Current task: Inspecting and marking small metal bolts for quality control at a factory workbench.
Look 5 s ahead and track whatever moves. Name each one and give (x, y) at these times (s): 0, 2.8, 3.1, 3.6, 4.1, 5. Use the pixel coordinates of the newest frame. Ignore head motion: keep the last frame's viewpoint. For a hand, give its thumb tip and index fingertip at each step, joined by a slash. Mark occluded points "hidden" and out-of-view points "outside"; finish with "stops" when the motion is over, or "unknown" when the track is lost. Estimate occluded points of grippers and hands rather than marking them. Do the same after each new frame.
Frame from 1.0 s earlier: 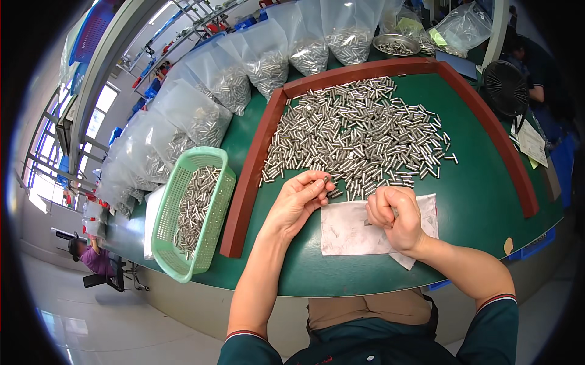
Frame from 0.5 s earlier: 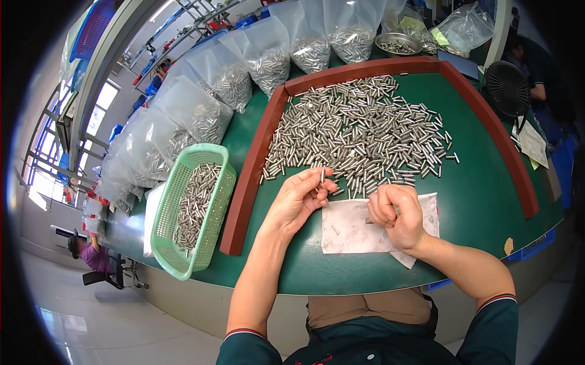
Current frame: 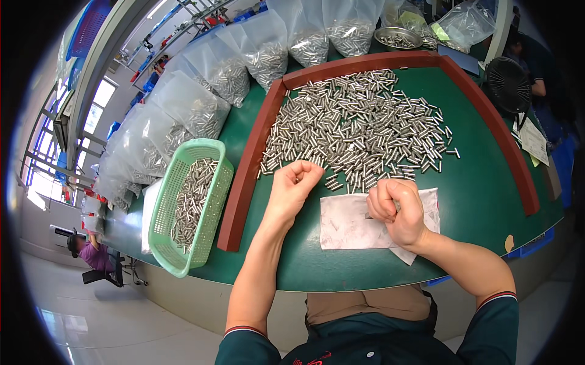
small steel bolt: hidden (322, 172) (353, 203) (356, 215) (356, 215) (345, 198)
left hand: (317, 170)/(318, 176) (317, 168)/(326, 170) (345, 208)/(342, 205) (349, 218)/(341, 216) stops
right hand: (385, 186)/(394, 212) (385, 187)/(393, 211) (385, 184)/(393, 212) (389, 183)/(395, 211) (386, 184)/(393, 211) (373, 192)/(379, 213)

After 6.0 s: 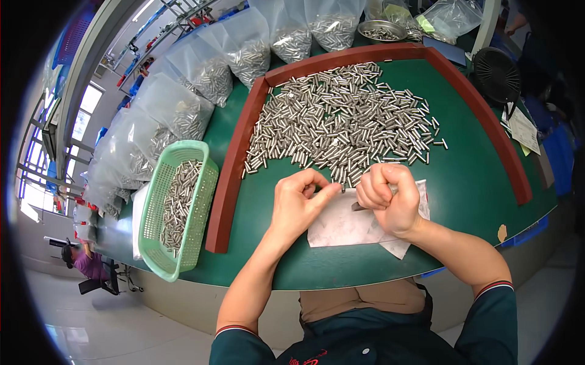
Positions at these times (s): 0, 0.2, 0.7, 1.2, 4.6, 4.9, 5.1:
small steel bolt: (343, 189) (346, 191) (291, 166) (312, 181) (320, 177) (316, 176) hidden
left hand: (331, 189)/(319, 189) (341, 195)/(337, 187) (278, 159)/(286, 166) (320, 185)/(317, 183) (313, 174)/(321, 174) (304, 167)/(317, 174) (294, 162)/(303, 182)
right hand: (378, 169)/(388, 198) (374, 176)/(384, 205) (373, 181)/(384, 207) (373, 176)/(384, 204) unknown

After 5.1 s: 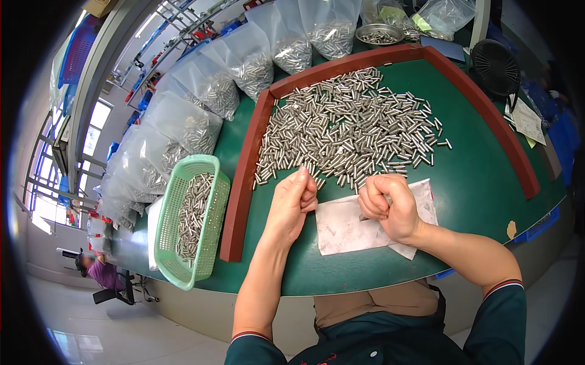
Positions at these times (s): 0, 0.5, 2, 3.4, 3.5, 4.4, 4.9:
handful of steel bolts: hidden hidden (310, 162) (337, 183) (336, 184) (323, 186) (321, 190)
left hand: (302, 170)/(311, 189) (336, 187)/(330, 187) (311, 170)/(314, 170) (338, 190)/(341, 178) (338, 190)/(340, 178) (314, 180)/(336, 178) (314, 177)/(329, 181)

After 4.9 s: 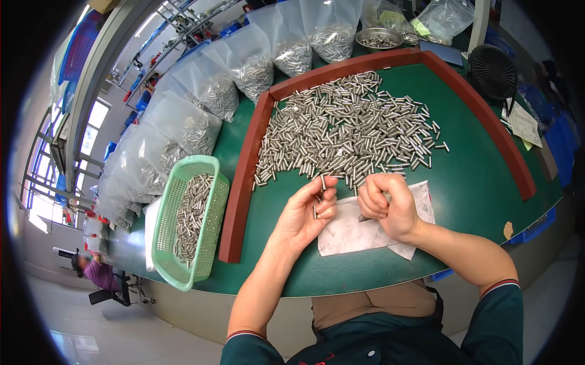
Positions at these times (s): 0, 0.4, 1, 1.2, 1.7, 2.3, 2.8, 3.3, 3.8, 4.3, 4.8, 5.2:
small metal marking tool: (369, 214) (391, 210) (357, 206) (357, 205) (370, 201) (371, 204) (377, 196) (378, 205) stops
handful of steel bolts: (321, 192) (323, 195) (329, 195) (331, 194) (330, 201) (329, 200) (328, 199) (320, 200) (295, 192) hidden hidden hidden
left hand: (314, 178)/(329, 183) (317, 181)/(331, 187) (318, 184)/(334, 183) (321, 186)/(337, 183) (325, 185)/(338, 186) (323, 186)/(335, 184) (322, 186)/(334, 183) (316, 185)/(325, 185) (310, 177)/(315, 181) (209, 169)/(220, 167) (291, 175)/(286, 175) (315, 190)/(312, 186)
right hand: (372, 178)/(386, 206) (359, 208)/(379, 214) (331, 202)/(339, 199) (331, 200)/(339, 199) (346, 193)/(349, 197) (347, 195)/(347, 197) (352, 188)/(350, 187) (366, 182)/(366, 213) (372, 167)/(366, 206) (372, 177)/(369, 210) (370, 178)/(367, 211) unknown

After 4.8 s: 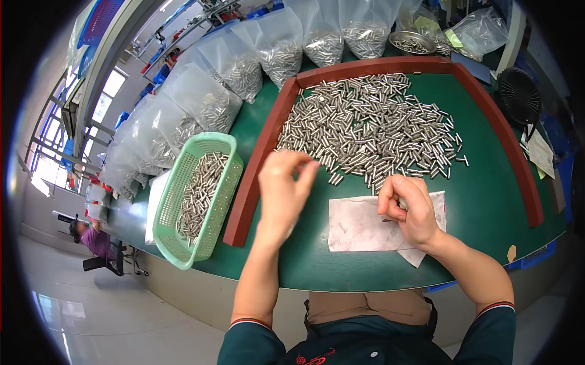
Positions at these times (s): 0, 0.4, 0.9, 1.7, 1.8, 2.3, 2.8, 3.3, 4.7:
few steel bolts: hidden hidden hidden hidden hidden hidden (334, 160) (332, 159) (339, 172)
left hand: (311, 166)/(305, 165) (332, 184)/(329, 180) (324, 188)/(336, 183) (335, 185)/(329, 183) (334, 184)/(330, 182) (337, 183)/(336, 182) (332, 166)/(334, 158) (332, 165)/(336, 159) (328, 168)/(350, 172)

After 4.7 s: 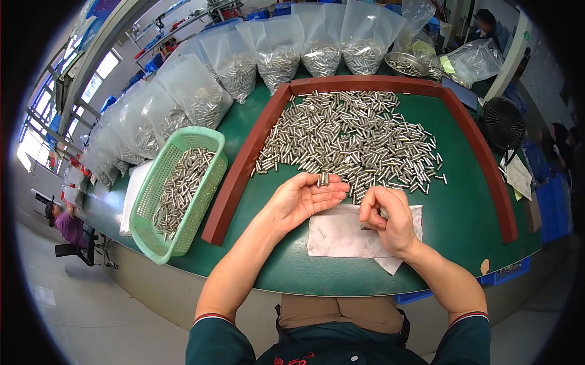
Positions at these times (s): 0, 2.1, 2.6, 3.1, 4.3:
small steel bolt: hidden (314, 161) (311, 170) (317, 174) (352, 224)
left hand: (313, 174)/(333, 180) (314, 169)/(309, 160) (305, 171)/(304, 170) (313, 173)/(322, 170) (345, 226)/(344, 223)
right hand: (375, 190)/(363, 219) (377, 189)/(366, 218) (377, 188)/(366, 217) (377, 188)/(366, 216) (398, 184)/(394, 216)

